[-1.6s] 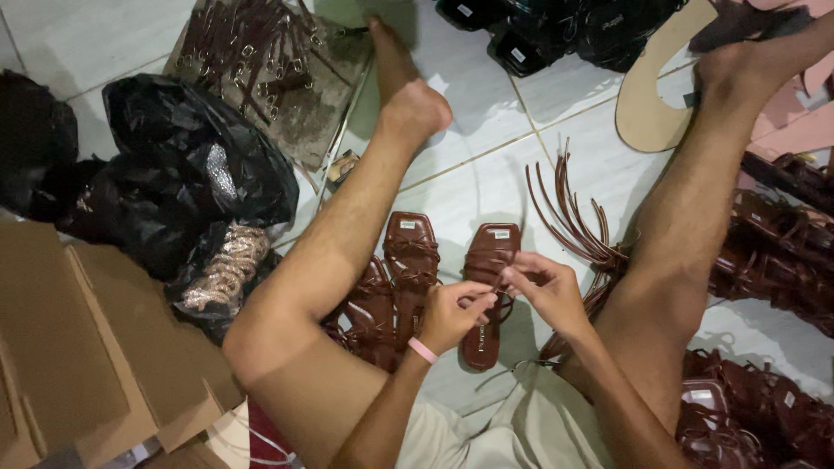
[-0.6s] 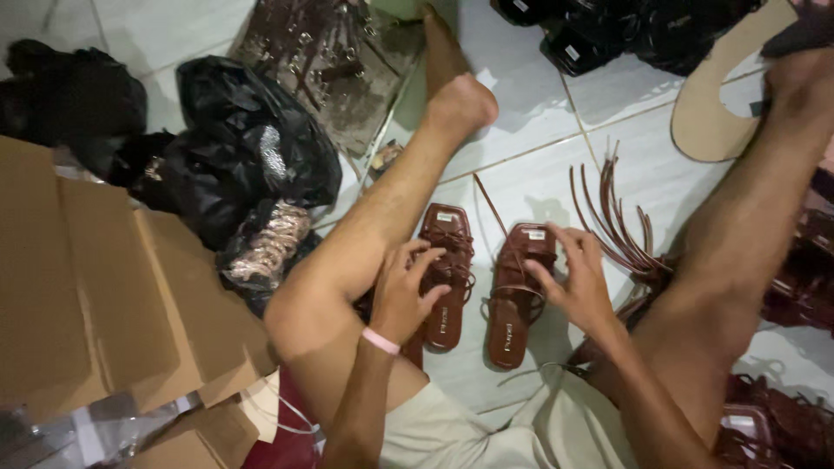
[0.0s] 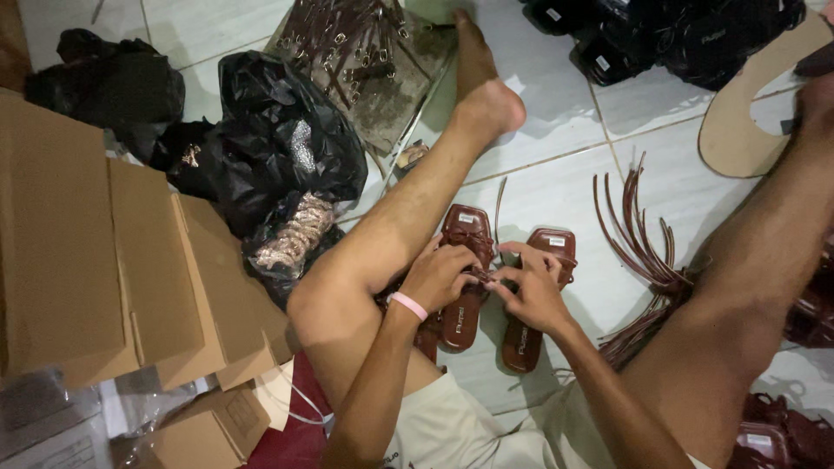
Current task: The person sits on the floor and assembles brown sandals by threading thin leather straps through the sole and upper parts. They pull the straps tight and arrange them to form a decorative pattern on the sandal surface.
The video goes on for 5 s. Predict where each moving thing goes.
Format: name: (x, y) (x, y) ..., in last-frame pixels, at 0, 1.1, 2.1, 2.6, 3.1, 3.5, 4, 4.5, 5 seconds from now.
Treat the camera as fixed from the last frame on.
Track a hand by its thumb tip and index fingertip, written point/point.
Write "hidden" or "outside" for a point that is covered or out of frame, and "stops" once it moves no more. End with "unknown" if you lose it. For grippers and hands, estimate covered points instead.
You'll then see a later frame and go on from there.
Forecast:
left hand: (469, 280)/(474, 268) (474, 276)/(470, 264) (455, 277)/(442, 264) (477, 274)/(478, 261) (467, 274)/(473, 265) (444, 275)/(450, 248) (462, 273)/(471, 244) (461, 270)/(469, 251) (461, 269)/(460, 257)
right hand: (489, 291)/(494, 284) (489, 284)/(494, 277) (496, 281)/(499, 273) (498, 280)/(499, 274) (502, 280)/(503, 275) (507, 274)/(509, 264) (491, 279)/(501, 261) (484, 270)/(488, 260) (486, 272)/(490, 261)

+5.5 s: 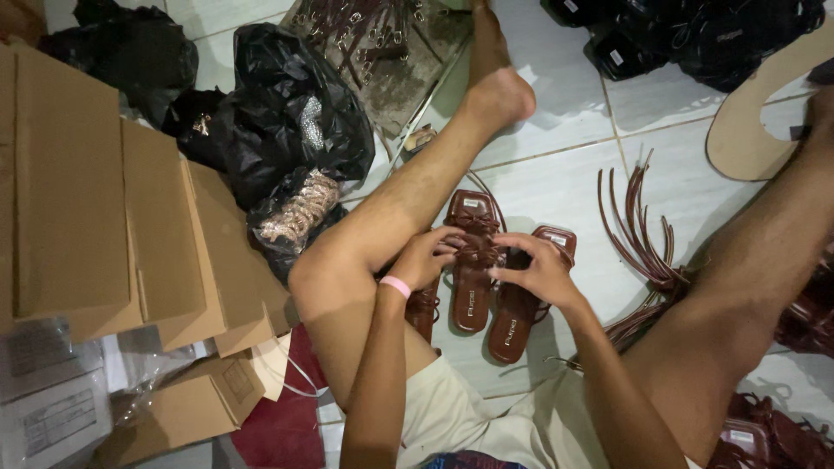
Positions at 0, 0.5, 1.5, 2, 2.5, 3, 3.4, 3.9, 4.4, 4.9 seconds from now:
brown strappy sandal: (529, 294) (529, 294) (529, 294) (529, 294) (529, 294) (529, 294) (529, 294) (529, 294) (549, 295) (547, 294)
thin brown leather strap: hidden hidden (648, 235) (712, 222) (608, 263) (569, 233) (593, 251) (635, 244) (571, 226) (577, 238)
left hand: (452, 259)/(462, 235) (454, 266)/(462, 236) (558, 346)/(559, 336) (546, 283)/(544, 277) (533, 285)/(549, 279) (543, 295)/(551, 270) (548, 286)/(548, 259) (543, 297)/(539, 278) (538, 290)/(549, 287) (551, 304)/(554, 298)
right hand: (494, 273)/(495, 246) (507, 261)/(502, 253) (647, 244)/(656, 237) (703, 240)/(708, 237) (629, 273)/(616, 259) (588, 263)/(596, 243) (584, 257)/(584, 255) (624, 244)/(625, 239) (559, 267)/(557, 263) (569, 266)/(566, 265)

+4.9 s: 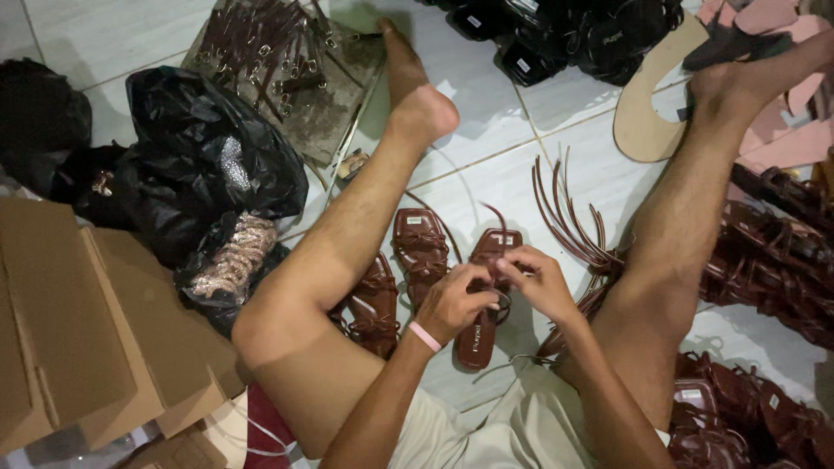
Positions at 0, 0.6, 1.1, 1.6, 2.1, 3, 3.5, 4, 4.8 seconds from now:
thin brown leather strap: (503, 238) (506, 286) (508, 295) (512, 306) (521, 310) (493, 301) (492, 300) (492, 300) (498, 291)
left hand: (491, 307)/(493, 301) (495, 303)/(499, 297) (497, 293)/(498, 288) (491, 279)/(488, 277) stops
right hand: (501, 265)/(498, 264) (517, 283)/(507, 283) (519, 303)/(514, 292) (514, 338)/(505, 335) (538, 341)/(526, 345) (471, 315)/(472, 314) (462, 311)/(468, 319) (467, 315)/(471, 320) (479, 303)/(483, 295)

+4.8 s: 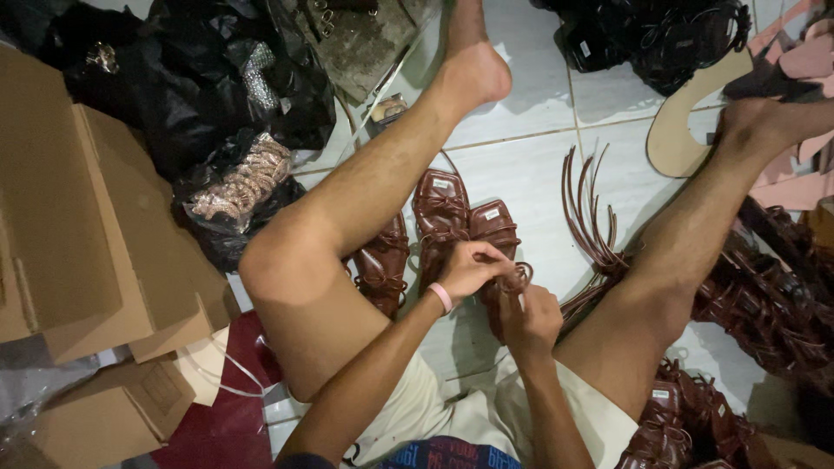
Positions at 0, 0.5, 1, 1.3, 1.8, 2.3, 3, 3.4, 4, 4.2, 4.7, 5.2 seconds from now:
brown strappy sandal: (498, 271) (505, 273) (499, 273) (499, 274) (500, 277) (496, 280) (488, 286) (489, 288) (488, 283) (490, 282) (488, 278) (500, 283)
thin brown leather strap: (521, 276) (517, 271) (525, 310) (517, 320) (529, 306) (519, 290) (511, 305) (511, 307) (508, 286) (512, 297) (505, 291) (512, 292)
left hand: (509, 265)/(506, 263) (508, 266)/(507, 267) (505, 262)/(505, 262) (502, 261)/(502, 262) (507, 270)/(506, 269) (501, 268)/(503, 271) (492, 280)/(496, 281) (489, 281)/(495, 284) (495, 268)/(494, 274) (499, 269)/(496, 274) (495, 267)/(492, 267) (506, 287)/(510, 259)
right hand: (504, 284)/(513, 278) (516, 276)/(518, 265) (549, 344)/(541, 353) (535, 373)/(527, 378) (572, 312)/(574, 294) (535, 287)/(524, 275) (536, 296)/(511, 282) (527, 288)/(515, 275) (523, 280)/(522, 273) (517, 304)/(525, 296) (500, 301)/(505, 302) (502, 299)/(505, 298)

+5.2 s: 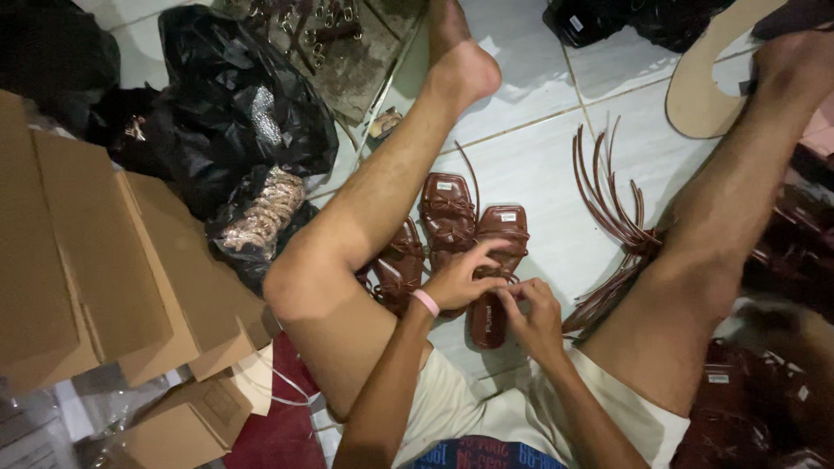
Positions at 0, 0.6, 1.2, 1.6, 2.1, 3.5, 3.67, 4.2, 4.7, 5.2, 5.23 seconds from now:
thin brown leather strap: (511, 284) (511, 287) (512, 287) (518, 302) (525, 304) (505, 283) (502, 280) (483, 274) (498, 289) stops
left hand: (501, 279)/(504, 251) (494, 279)/(504, 261) (494, 284)/(498, 259) (497, 286)/(499, 266) (498, 283)/(499, 268) (495, 289)/(498, 269) (490, 282)/(495, 261) (469, 267)/(472, 260) (480, 307)/(495, 295) (492, 301)/(496, 294) (491, 299)/(494, 292)
right hand: (502, 293)/(506, 290) (507, 288)/(512, 277) (512, 297)/(521, 278) (523, 315)/(504, 320) (538, 297)/(532, 286) (512, 290)/(504, 273) (503, 297)/(507, 261) (497, 291)/(500, 266) stops

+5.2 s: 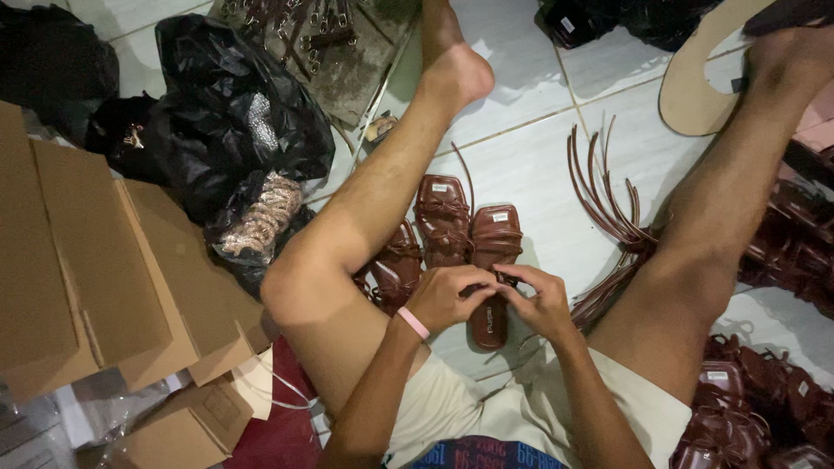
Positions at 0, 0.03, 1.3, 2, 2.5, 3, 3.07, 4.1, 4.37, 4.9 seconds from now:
left hand: (490, 294)/(493, 287) (488, 292)/(492, 285) (482, 276)/(483, 272) (493, 282)/(500, 262) (497, 281)/(497, 265) (495, 286)/(509, 263) (494, 284)/(511, 264) (497, 288)/(499, 262) (499, 284)/(499, 266) (498, 266)/(495, 258)
right hand: (500, 286)/(499, 262) (500, 286)/(499, 262) (510, 281)/(501, 265) (509, 277)/(504, 271) (511, 278)/(503, 268) (515, 273)/(508, 267) (514, 273)/(508, 267) (519, 278)/(517, 270) (516, 278)/(511, 268) (504, 282)/(505, 259)

